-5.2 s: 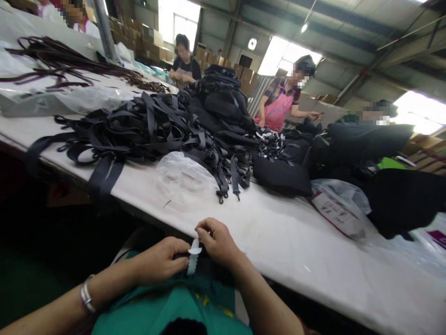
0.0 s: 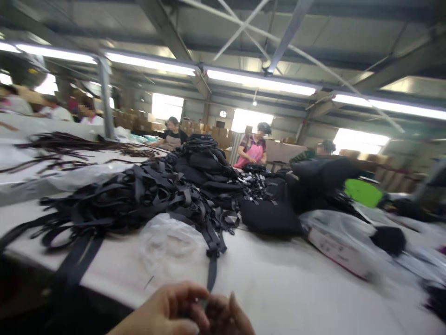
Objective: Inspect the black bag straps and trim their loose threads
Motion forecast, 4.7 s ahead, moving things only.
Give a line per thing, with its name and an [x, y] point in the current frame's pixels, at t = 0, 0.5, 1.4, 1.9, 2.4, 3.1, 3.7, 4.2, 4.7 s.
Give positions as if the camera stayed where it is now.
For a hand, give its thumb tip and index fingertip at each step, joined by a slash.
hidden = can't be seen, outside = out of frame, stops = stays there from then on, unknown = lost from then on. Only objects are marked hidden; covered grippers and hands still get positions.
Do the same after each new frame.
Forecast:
black webbing bag strap: [212, 277] [217, 287] [226, 303] [210, 297] [129, 307] [168, 282] [162, 251] [154, 285] [203, 263]

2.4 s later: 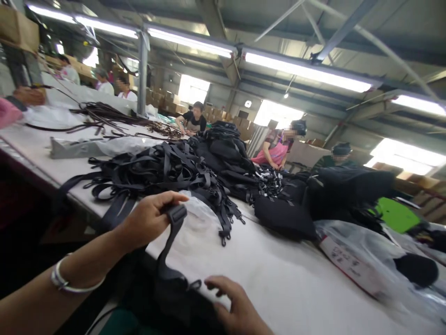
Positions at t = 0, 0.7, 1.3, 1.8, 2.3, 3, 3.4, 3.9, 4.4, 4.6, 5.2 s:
black webbing bag strap: [166, 253] [197, 242] [198, 216] [193, 240] [224, 236] [218, 272] [226, 268] [221, 245] [218, 258] [213, 273] [216, 267]
left hand: [183, 211]/[187, 202] [183, 226]/[196, 223] [203, 245]/[208, 254] [201, 238]/[220, 255] [172, 297]/[172, 305] [191, 285]/[181, 294] [222, 280]/[214, 291] [203, 260]/[198, 272] [197, 279]/[201, 243] [189, 301]/[206, 250] [193, 296]/[200, 289]
right hand: [214, 305]/[208, 279] [204, 241]/[198, 248] [214, 200]/[208, 183] [205, 211]/[200, 202] [287, 194]/[284, 184] [281, 254]/[279, 258] [223, 300]/[224, 248] [254, 214]/[249, 214] [249, 221]/[237, 219] [241, 234]/[226, 233] [242, 226]/[235, 228]

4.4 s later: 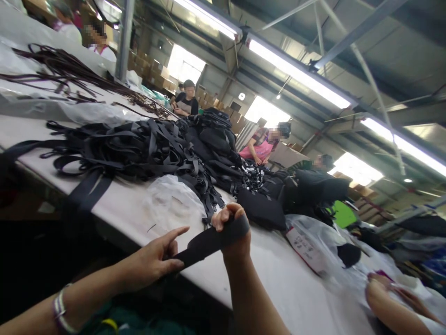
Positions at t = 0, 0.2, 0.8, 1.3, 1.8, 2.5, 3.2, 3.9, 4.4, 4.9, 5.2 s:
black webbing bag strap: [207, 243] [202, 257] [203, 251] [212, 280] [210, 274] [213, 274] [205, 280] [201, 307] [208, 288] [202, 294] [204, 275]
left hand: [183, 262]/[188, 229] [175, 283]/[192, 236] [178, 278]/[183, 272] [175, 294]/[198, 244] [173, 306]/[197, 250] [179, 293]/[193, 263] [178, 280]/[186, 249] [162, 308]/[193, 259] [166, 306]/[193, 266] [188, 317]/[207, 290] [192, 304]/[195, 300]
right hand: [243, 211]/[231, 208] [237, 221]/[222, 220] [233, 215]/[225, 216] [224, 269]/[208, 258] [225, 243]/[216, 235] [233, 252]/[222, 240] [221, 271]/[211, 254] [218, 306]/[202, 277] [226, 268]/[214, 258] [212, 271]/[201, 259] [210, 257]/[205, 249]

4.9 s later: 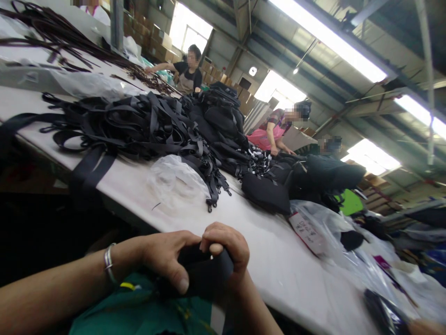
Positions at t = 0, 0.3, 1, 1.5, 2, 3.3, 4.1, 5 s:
black webbing bag strap: [202, 273] [206, 254] [200, 215] [206, 231] [194, 242] [198, 232] [207, 234] [154, 223]
left hand: [187, 293]/[208, 267] [193, 279]/[196, 274] [203, 231]/[200, 243] [193, 254]/[188, 262] [195, 247]/[187, 261] [197, 246]/[198, 242] [202, 244]/[200, 241] [153, 226]/[155, 235]
right hand: [213, 252]/[202, 240] [211, 237]/[207, 229] [218, 222]/[206, 215] [229, 207]/[215, 209] [208, 230]/[203, 217] [207, 249]/[194, 229] [206, 230]/[201, 230] [179, 185]/[172, 181]

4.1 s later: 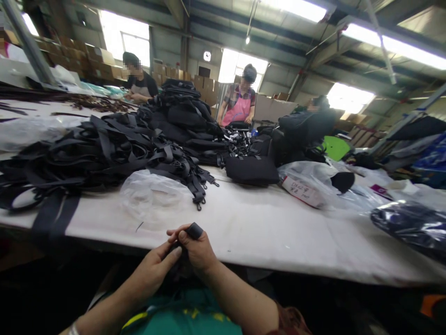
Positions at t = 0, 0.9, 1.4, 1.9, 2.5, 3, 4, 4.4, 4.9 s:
black webbing bag strap: [187, 236] [135, 246] hidden hidden [131, 250] [147, 236] [153, 183] [124, 186] [182, 243]
white serrated plastic tie: hidden hidden hidden hidden [161, 201] [188, 234] [211, 225] [205, 234] [193, 255]
left hand: [184, 247]/[188, 244] [132, 251]/[141, 257] unknown
right hand: [180, 234]/[177, 235] [152, 199]/[145, 198] unknown

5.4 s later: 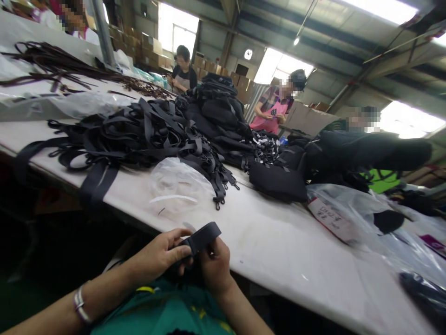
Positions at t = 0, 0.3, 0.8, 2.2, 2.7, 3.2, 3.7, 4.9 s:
black webbing bag strap: [198, 241] [195, 238] [180, 231] [187, 243] [181, 251] [180, 250] [179, 254] [181, 268]
white serrated plastic tie: [190, 229] [188, 237] [187, 238] [189, 244] [188, 247] [186, 248] [188, 247] [193, 260]
left hand: [194, 248]/[196, 241] [192, 245]/[192, 249] [184, 234]/[181, 243] [186, 252]/[185, 258] [185, 258]/[188, 260] [188, 255]/[191, 257] [184, 257]/[189, 256] [184, 269]/[186, 261]
right hand: [199, 243]/[197, 241] [198, 249]/[191, 238] [208, 249]/[197, 239] [196, 261]/[190, 246] [188, 251]/[190, 232] [189, 249]/[188, 240] [189, 246]/[189, 244] [197, 234]/[195, 241]

